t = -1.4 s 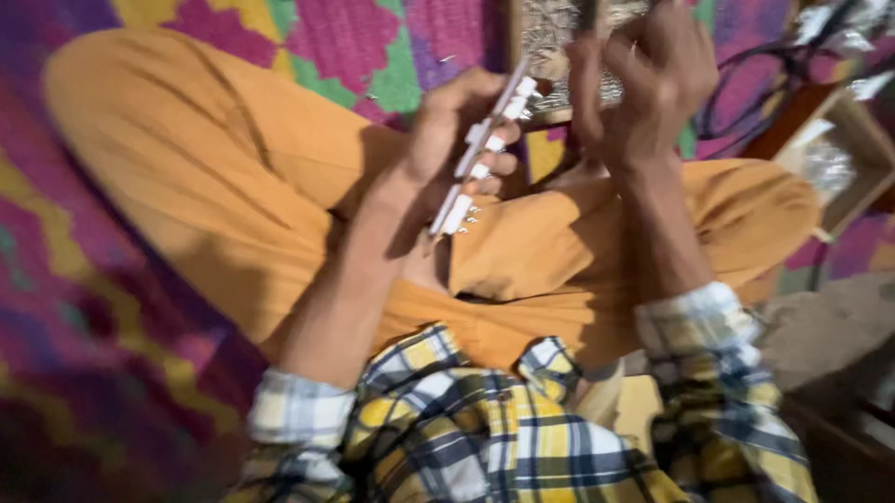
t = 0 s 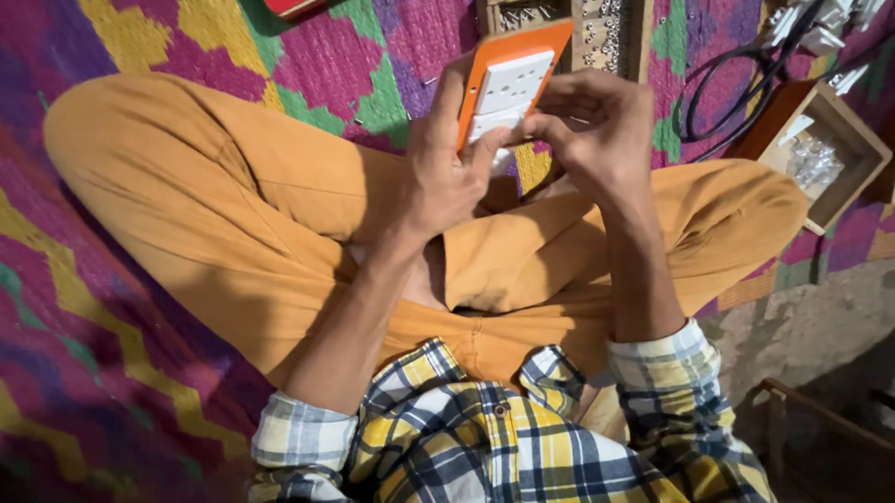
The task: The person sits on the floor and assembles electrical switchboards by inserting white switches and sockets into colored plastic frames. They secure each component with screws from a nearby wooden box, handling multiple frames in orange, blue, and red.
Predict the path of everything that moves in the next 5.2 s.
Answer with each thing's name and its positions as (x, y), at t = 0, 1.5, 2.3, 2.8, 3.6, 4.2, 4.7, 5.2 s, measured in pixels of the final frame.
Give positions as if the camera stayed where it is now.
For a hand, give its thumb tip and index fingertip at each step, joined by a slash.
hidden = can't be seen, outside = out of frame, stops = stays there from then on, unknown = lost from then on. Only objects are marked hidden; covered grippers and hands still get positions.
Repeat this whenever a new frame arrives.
orange faceplate with white sockets and switch: (510, 92) (479, 125) (491, 144) (492, 149) (489, 152) (491, 133) (479, 134) (465, 86)
left hand: (499, 127)/(483, 61) (498, 116)/(437, 51) (478, 114)/(519, 94) (485, 121)/(522, 98) (478, 111)/(520, 89) (469, 106)/(503, 104) (455, 127)/(491, 108) (471, 99)/(481, 52)
right hand: (525, 119)/(533, 91) (612, 59)/(602, 34) (529, 133)/(529, 124) (523, 137)/(530, 126) (534, 145)/(519, 126) (516, 136)/(508, 120) (509, 135)/(529, 148) (543, 82)/(542, 60)

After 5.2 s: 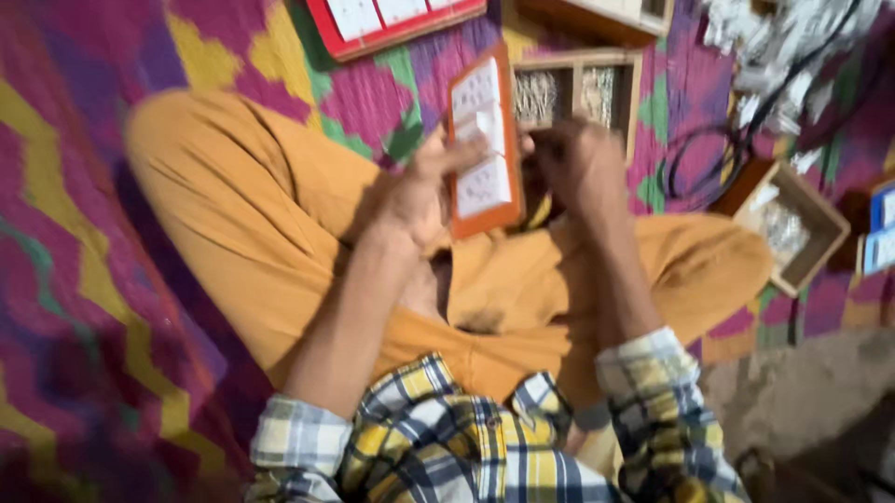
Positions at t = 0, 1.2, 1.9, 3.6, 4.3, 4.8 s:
orange faceplate with white sockets and switch: (484, 140) (470, 95) (493, 72) (507, 156) (518, 167) (514, 166)
left hand: (488, 148)/(497, 116) (480, 143)/(456, 106) (498, 124)/(472, 91) (515, 146)/(518, 115) (504, 158)/(544, 136) (498, 143)/(521, 156)
right hand: (546, 144)/(545, 127) (524, 158)/(532, 146) (516, 138)/(517, 123) unknown

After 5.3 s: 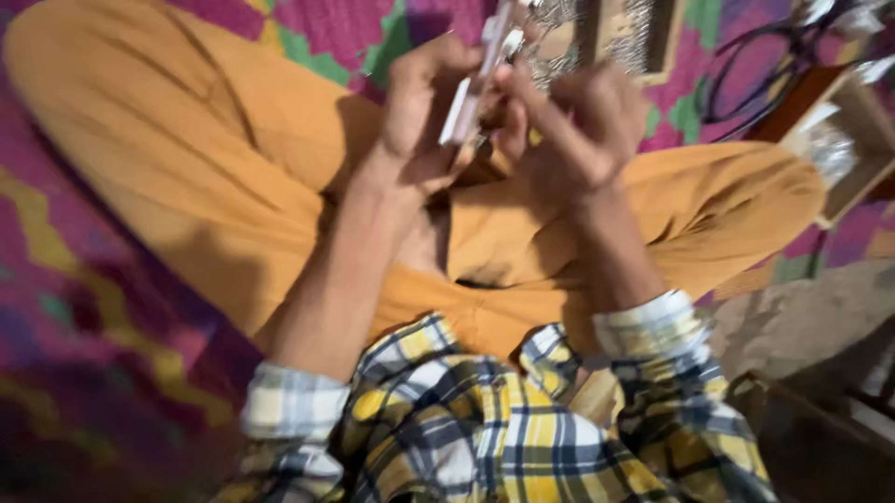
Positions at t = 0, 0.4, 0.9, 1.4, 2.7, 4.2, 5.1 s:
orange faceplate with white sockets and switch: (489, 70) (495, 70) (479, 21) (467, 17) (488, 39) (530, 57) outside
left hand: (479, 47)/(526, 61) (479, 63)/(523, 62) (503, 80)/outside (508, 64)/outside (473, 50)/(509, 20) (486, 82)/(528, 66) outside
right hand: (515, 110)/(509, 86) (543, 87)/(538, 70) (554, 95)/(558, 70) (551, 74)/(560, 61) (650, 23)/(663, 23) (553, 104)/(556, 104) (698, 19)/(690, 7)

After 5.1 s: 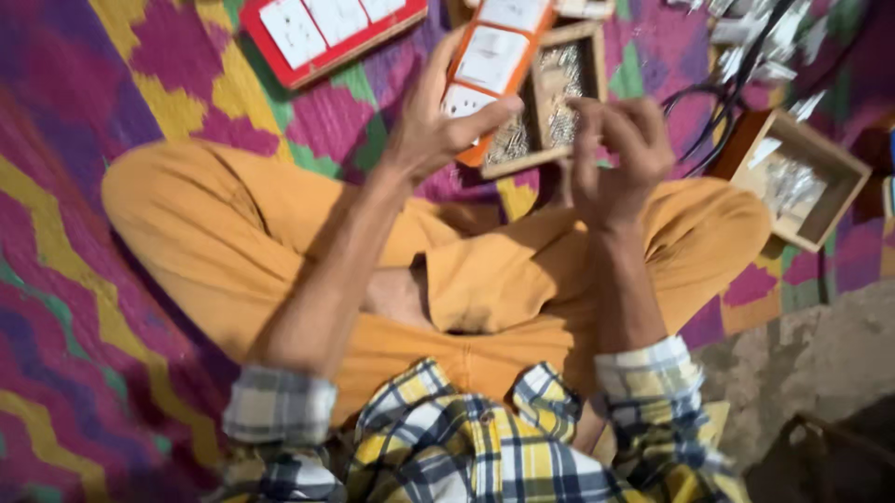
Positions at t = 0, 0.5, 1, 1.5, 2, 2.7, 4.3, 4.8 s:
orange faceplate with white sockets and switch: (492, 63) outside outside outside outside outside hidden hidden
wooden switchboard box: (562, 7) (562, 7) (546, 13) outside outside outside hidden hidden
blue faceplate with three cutouts: hidden hidden hidden hidden outside (396, 115) outside outside
wooden switchboard box: hidden hidden hidden hidden outside (422, 141) (473, 129) (473, 129)
left hand: (500, 111)/(480, 35) outside outside outside (509, 31)/outside (353, 137)/(347, 104) (219, 13)/outside (265, 28)/outside
right hand: (586, 125)/(578, 119) outside outside outside (502, 88)/(534, 2) (489, 108)/(479, 71) unknown

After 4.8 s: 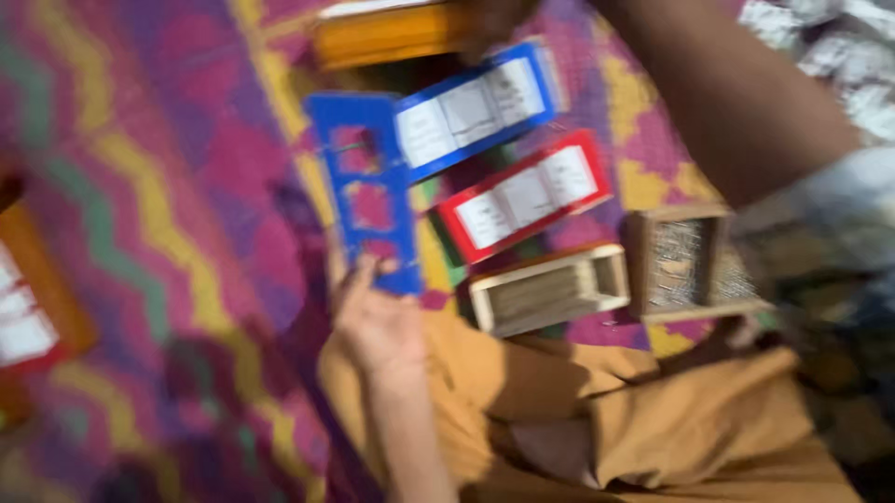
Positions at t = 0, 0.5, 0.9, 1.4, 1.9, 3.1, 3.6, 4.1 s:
blue faceplate with three cutouts: (366, 193) (398, 187) (539, 219) (577, 238) (539, 269) (607, 300) (602, 304) (613, 301)
white five-pin socket: hidden hidden (728, 150) (593, 258) (538, 257) (602, 276) (609, 283) (622, 299)
left hand: (365, 267)/(336, 227) (381, 269)/(373, 229) (517, 290)/(507, 234) (539, 310)/(537, 262) (514, 308)/(491, 283) (566, 328)/(565, 294) (576, 324)/(572, 302) (583, 338)/(581, 314)

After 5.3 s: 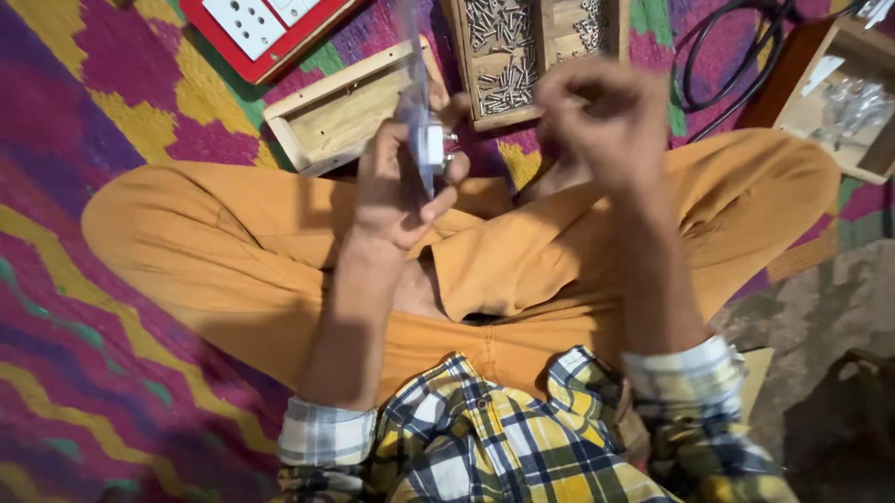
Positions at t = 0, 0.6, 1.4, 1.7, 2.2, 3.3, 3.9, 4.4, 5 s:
blue faceplate with three cutouts: (420, 101) (405, 187) (402, 196) (401, 195) (385, 198) (361, 193) (365, 162) (446, 14) (465, 44)
white five-pin socket: (435, 147) (456, 191) (448, 192) (449, 190) (437, 193) (423, 202) (426, 181) (480, 95) (480, 120)
left hand: (394, 121)/(437, 103) (412, 140)/(471, 151) (401, 129)/(462, 151) (394, 131)/(461, 154) (385, 152)/(448, 158) (406, 153)/(429, 151) (408, 141)/(437, 133) (446, 75)/(444, 51) (466, 103)/(456, 51)
right hand: (537, 95)/(540, 88) (486, 169)/(501, 152) (481, 173)/(484, 156) (477, 176)/(477, 156) (472, 193)/(467, 172) (461, 190)/(454, 171) (483, 163)/(485, 151) outside (605, 8)/outside

